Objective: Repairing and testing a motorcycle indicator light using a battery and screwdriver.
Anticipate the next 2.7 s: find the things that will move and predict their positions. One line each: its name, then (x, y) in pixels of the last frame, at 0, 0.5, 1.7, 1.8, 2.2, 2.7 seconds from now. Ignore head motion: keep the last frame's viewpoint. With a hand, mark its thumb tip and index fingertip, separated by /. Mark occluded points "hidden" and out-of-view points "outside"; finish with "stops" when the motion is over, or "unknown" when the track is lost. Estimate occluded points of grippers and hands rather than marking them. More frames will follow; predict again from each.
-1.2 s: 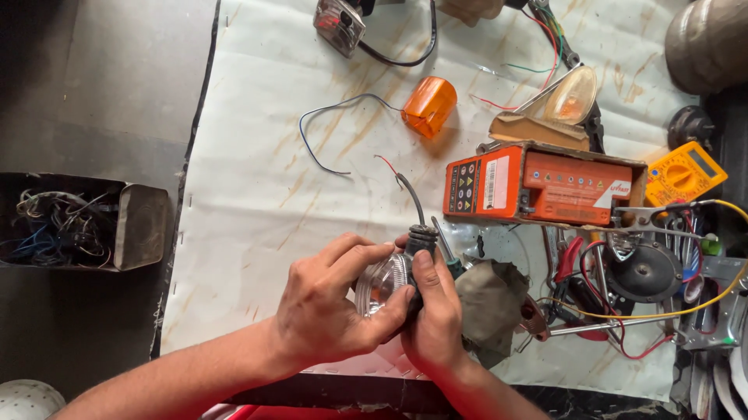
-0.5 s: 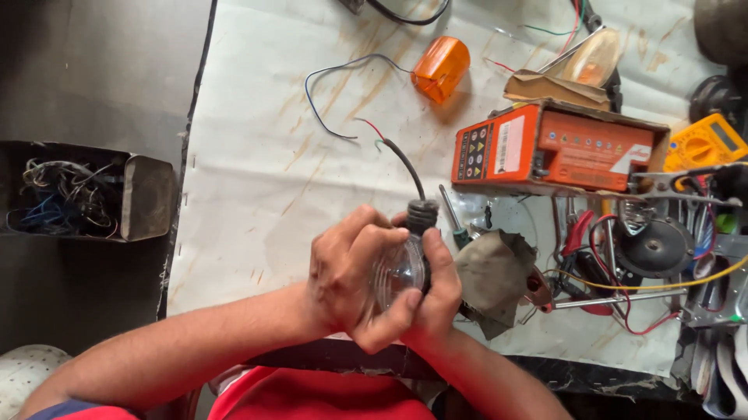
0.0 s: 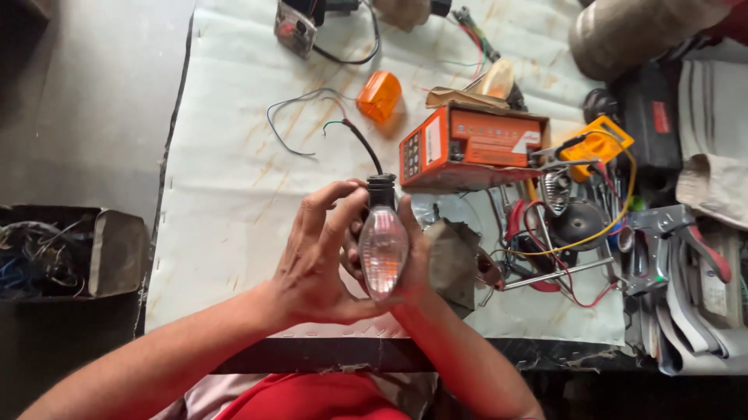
black indicator light with clear lens and cable: (382, 247) (274, 231) (348, 235) stops
small metal screw: hidden (359, 233) (372, 225) stops
left hand: (392, 296)/(356, 192) (308, 277)/(294, 190) (368, 271)/(342, 232) (370, 268)/(343, 231) (365, 265)/(336, 230) (366, 266)/(333, 229)
right hand: (413, 196)/(361, 217) (407, 247)/(378, 230) (381, 231)/(380, 222) (378, 233)/(377, 224) stops

